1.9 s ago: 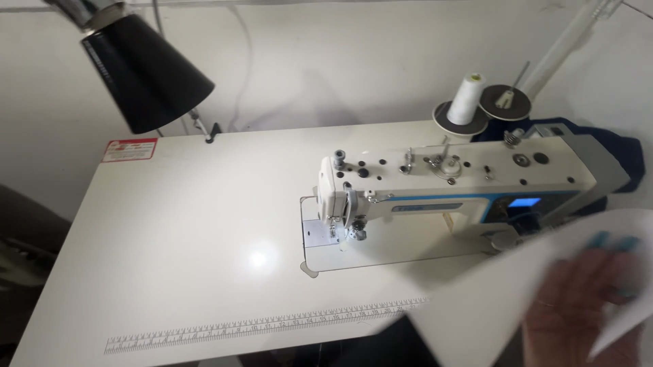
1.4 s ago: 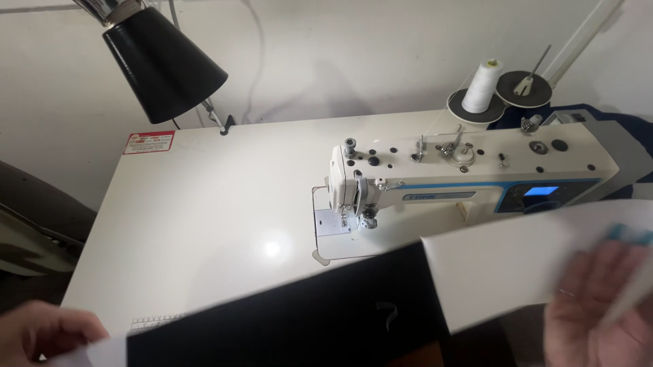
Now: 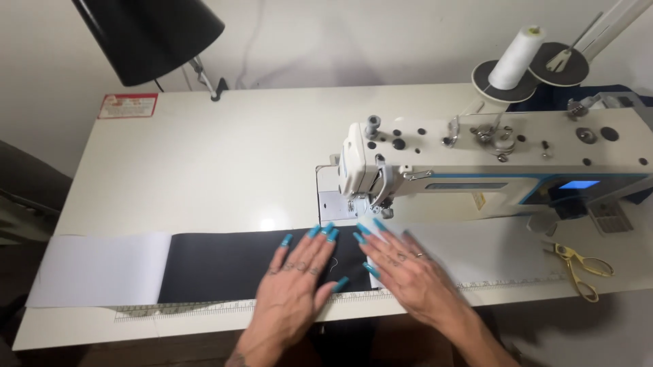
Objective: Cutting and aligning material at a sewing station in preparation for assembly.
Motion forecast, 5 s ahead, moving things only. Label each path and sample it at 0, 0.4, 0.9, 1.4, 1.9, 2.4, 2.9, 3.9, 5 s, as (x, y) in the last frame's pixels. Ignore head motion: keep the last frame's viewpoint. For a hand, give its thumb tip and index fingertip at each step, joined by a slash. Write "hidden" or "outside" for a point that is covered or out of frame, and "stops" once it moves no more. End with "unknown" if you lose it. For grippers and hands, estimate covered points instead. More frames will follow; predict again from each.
black and white fabric strip: (273, 263) (266, 263) (261, 261) (264, 252) (264, 244) (266, 244) (265, 242) (270, 249) (265, 271)
left hand: (335, 285)/(331, 242) (339, 282)/(335, 238) (331, 266)/(330, 227) (332, 257)/(332, 220) (332, 250)/(331, 214) (333, 248)/(332, 212) (331, 248)/(332, 212) (344, 269)/(361, 243) (377, 341)/(370, 278)
right hand: (375, 276)/(362, 245) (375, 276)/(363, 243) (370, 284)/(353, 254) (371, 298)/(355, 251) (373, 304)/(354, 245) (374, 302)/(355, 244) (374, 301)/(354, 243) (394, 304)/(377, 252) (532, 268)/(543, 250)

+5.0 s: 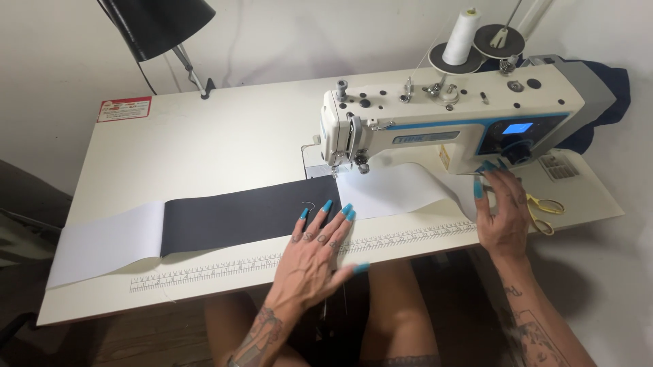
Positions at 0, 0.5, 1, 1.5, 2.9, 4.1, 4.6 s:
left hand: (362, 264)/(351, 214) (330, 256)/(349, 219) (329, 261)/(349, 217) (324, 259)/(348, 215) (313, 181)/(309, 157) (335, 180)/(312, 166) (338, 187)/(332, 195)
right hand: (481, 189)/(488, 173) (484, 189)/(495, 173) (487, 189)/(495, 174) (486, 191)/(487, 184) (430, 211)/(441, 187) (426, 209)/(434, 185) (427, 210)/(434, 188)

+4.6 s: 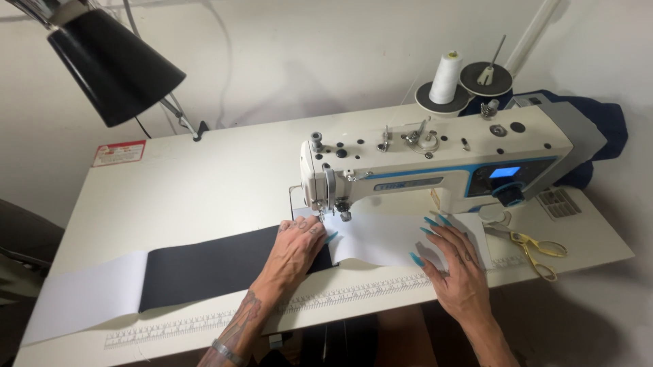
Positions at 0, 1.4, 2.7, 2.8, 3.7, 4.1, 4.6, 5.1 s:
left hand: (327, 236)/(322, 243) (298, 180)/(289, 186) (286, 273)/(297, 245) (308, 274)/(314, 244) (291, 261)/(297, 234) (284, 264)/(292, 236) stops
right hand: (421, 261)/(429, 237) (422, 262)/(429, 237) (393, 262)/(374, 238) (394, 261)/(378, 236) (337, 269)/(336, 235) (353, 282)/(349, 248) (351, 287)/(349, 250) (346, 290)/(348, 248)

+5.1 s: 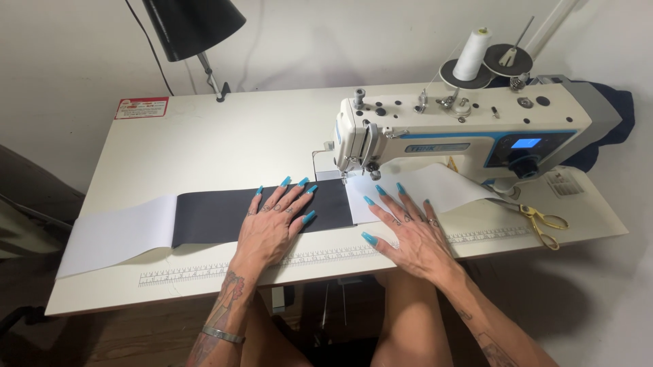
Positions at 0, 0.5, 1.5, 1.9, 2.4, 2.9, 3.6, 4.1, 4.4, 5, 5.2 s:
black and white fabric strip: (270, 212) (269, 211) (268, 195) (269, 191) (269, 186) (270, 179) (268, 173) stops
left hand: (306, 216)/(311, 193) (305, 214)/(310, 190) (301, 200)/(307, 179) (301, 196)/(306, 176) (298, 189)/(305, 170) (298, 183)/(304, 164) (298, 176)/(304, 158) (299, 174)/(304, 157) stops
right hand: (369, 240)/(370, 206) (369, 235)/(369, 202) (372, 218)/(369, 189) (373, 213)/(371, 187) (372, 208)/(371, 184) (373, 200)/(382, 186) (372, 196)/(385, 185) (373, 193)/(384, 181) (372, 191)/(382, 180) (413, 198)/(411, 187) (471, 199)/(485, 190)

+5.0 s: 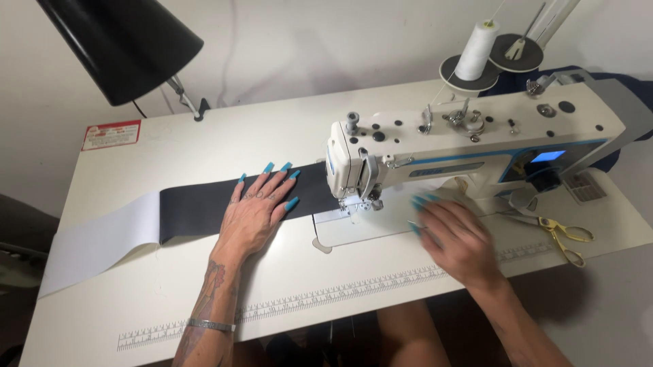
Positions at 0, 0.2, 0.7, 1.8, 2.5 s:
right hand: (423, 225)/(419, 214) (489, 223)/(505, 213) (498, 231)/(502, 215) (498, 228)/(522, 210) (505, 236)/(532, 215)

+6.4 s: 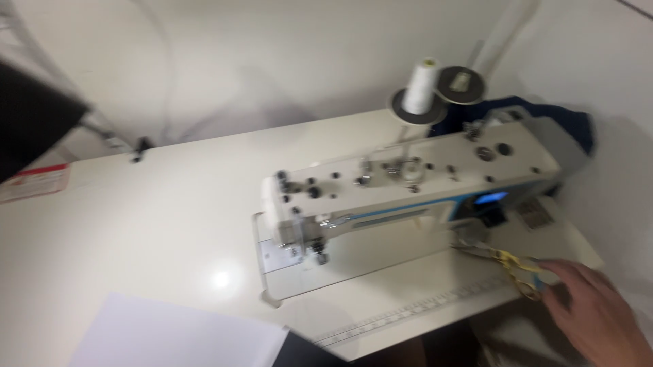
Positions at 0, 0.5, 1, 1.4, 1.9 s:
gold-handled scissors: (508, 264) (511, 264) (394, 302) (254, 348) (214, 299)
right hand: (545, 293)/(539, 266) (522, 290)/(518, 262) unknown

